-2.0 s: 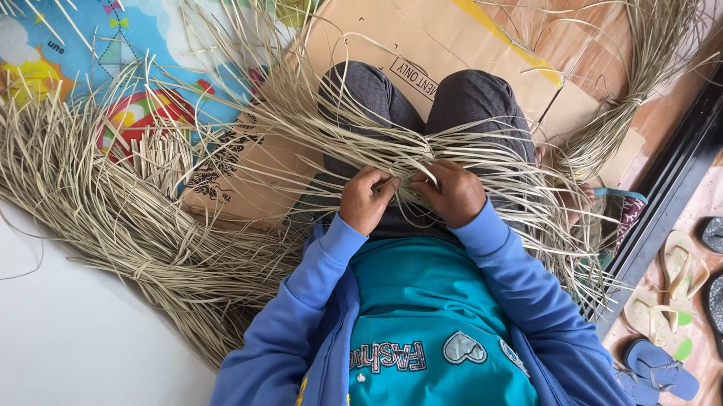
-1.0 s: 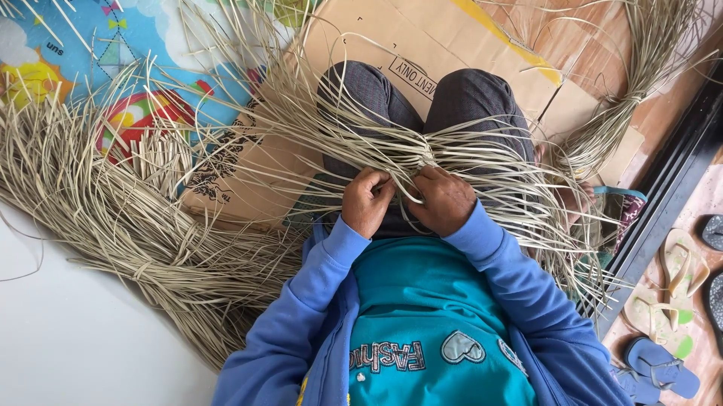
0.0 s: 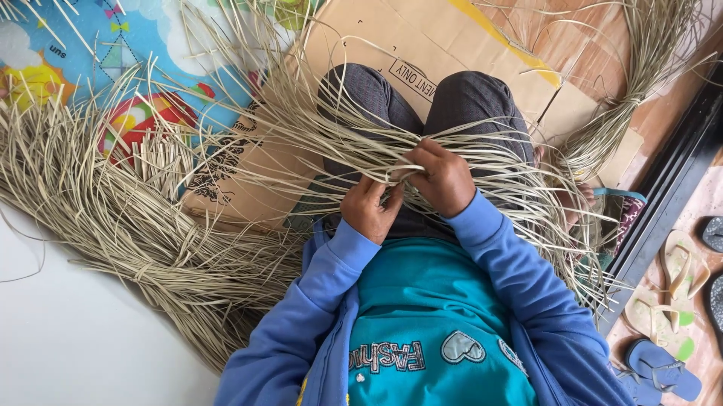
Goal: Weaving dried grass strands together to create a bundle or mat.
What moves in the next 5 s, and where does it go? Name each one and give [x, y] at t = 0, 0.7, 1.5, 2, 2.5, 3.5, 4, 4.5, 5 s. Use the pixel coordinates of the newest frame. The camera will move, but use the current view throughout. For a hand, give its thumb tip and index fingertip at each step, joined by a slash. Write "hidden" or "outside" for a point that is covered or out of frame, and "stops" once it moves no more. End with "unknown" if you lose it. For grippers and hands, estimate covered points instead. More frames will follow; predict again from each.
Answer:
left hand: [399, 184]/[393, 176] [396, 189]/[393, 186] [397, 186]/[398, 186] [401, 180]/[400, 181] [402, 181]/[399, 190] [405, 180]/[395, 190] [399, 182]/[400, 180] [400, 184]/[398, 186] [403, 182]/[399, 191]
right hand: [403, 167]/[403, 163] [395, 180]/[398, 178] [411, 206]/[412, 199] [415, 186]/[430, 186] [407, 194]/[420, 193] [406, 175]/[417, 164] [418, 179]/[427, 174] [410, 196]/[421, 197] [428, 210]/[422, 202]

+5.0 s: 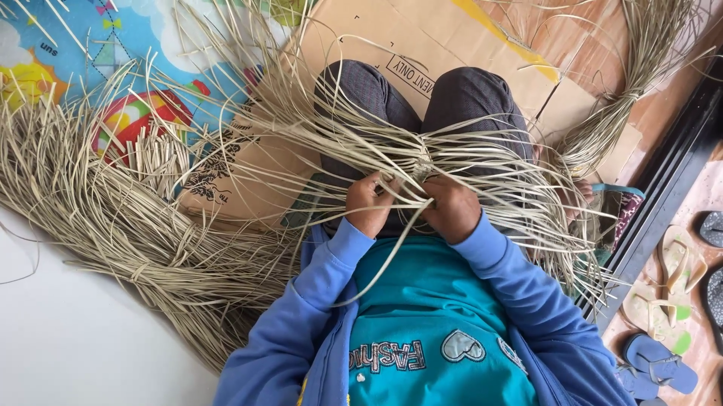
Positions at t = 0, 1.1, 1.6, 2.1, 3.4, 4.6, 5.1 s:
right hand: [426, 207]/[419, 199] [421, 180]/[429, 181] [413, 187]/[421, 184] [414, 172]/[414, 175] [408, 189]/[416, 179] [444, 204]/[443, 193] [415, 195]/[440, 195]

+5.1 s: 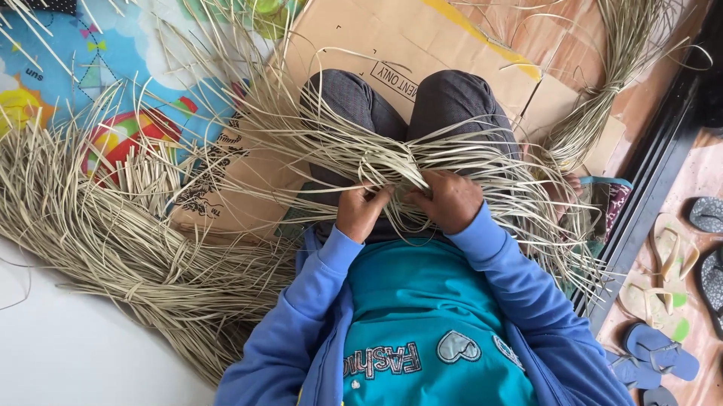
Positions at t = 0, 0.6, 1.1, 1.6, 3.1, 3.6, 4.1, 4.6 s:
right hand: [405, 196]/[429, 195] [413, 199]/[424, 195] [403, 209]/[418, 205] [414, 179]/[403, 178] [398, 187]/[397, 180] [413, 196]/[425, 186] [397, 205]/[405, 196] [401, 206]/[408, 201]

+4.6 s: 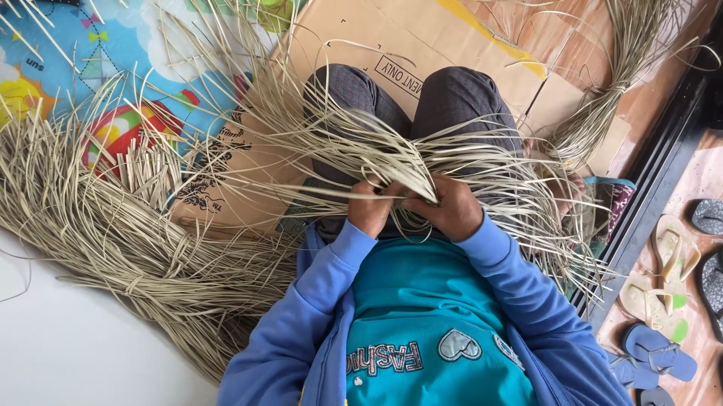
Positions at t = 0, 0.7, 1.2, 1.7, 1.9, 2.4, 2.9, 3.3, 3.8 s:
left hand: [401, 181]/[398, 183] [396, 171]/[391, 200] [402, 181]/[399, 191] [401, 186]/[401, 174] [405, 185]/[399, 178] [392, 190]/[385, 188] [396, 183]/[394, 170] [390, 167]/[381, 170] [269, 69]/[256, 66]
right hand: [403, 204]/[411, 200] [420, 190]/[431, 186] [406, 192]/[426, 199] [414, 178]/[415, 179] [413, 178]/[413, 175] [657, 155]/[650, 142] [700, 178]/outside [397, 214]/[398, 187] [404, 213]/[399, 190]

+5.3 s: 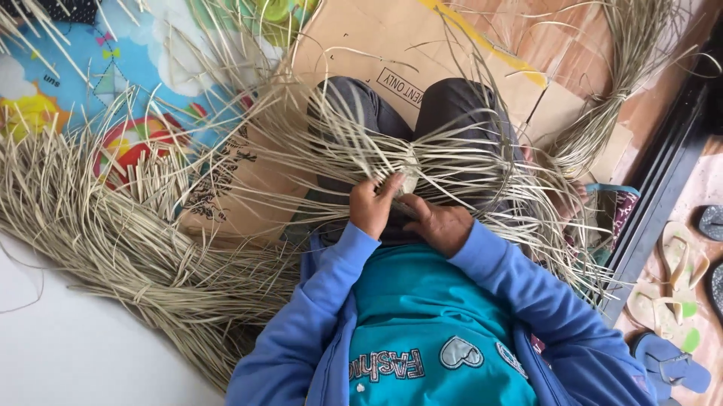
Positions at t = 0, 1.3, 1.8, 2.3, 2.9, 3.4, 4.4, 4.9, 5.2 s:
left hand: [406, 178]/[395, 191] [400, 187]/[389, 186] [406, 178]/[392, 183] [400, 179]/[396, 196] [393, 211]/[380, 213] [384, 191]/[384, 192] [397, 201]/[397, 203] [389, 195]/[389, 198] [389, 198]/[384, 199]
right hand: [409, 229]/[404, 198] [401, 173]/[396, 177] [374, 255]/[375, 249] [396, 222]/[405, 173] [402, 201]/[398, 167] [399, 205]/[396, 173] [405, 207]/[411, 184] [455, 188]/[432, 170] [567, 148]/[563, 145]

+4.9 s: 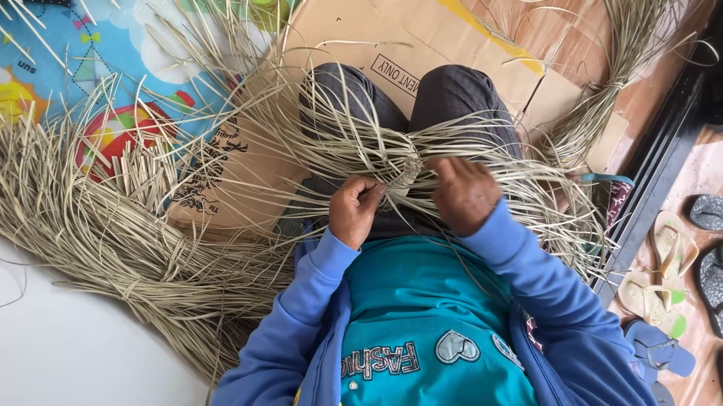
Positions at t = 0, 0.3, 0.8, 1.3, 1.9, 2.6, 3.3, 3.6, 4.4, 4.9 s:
right hand: [449, 178]/[426, 160] [564, 137]/[559, 134] [437, 117]/[418, 122] [438, 155]/[431, 141] [380, 177]/[402, 175] [380, 184]/[389, 175] [382, 168]/[402, 169] [385, 170]/[407, 167] [389, 170]/[405, 169] [390, 181]/[400, 178]

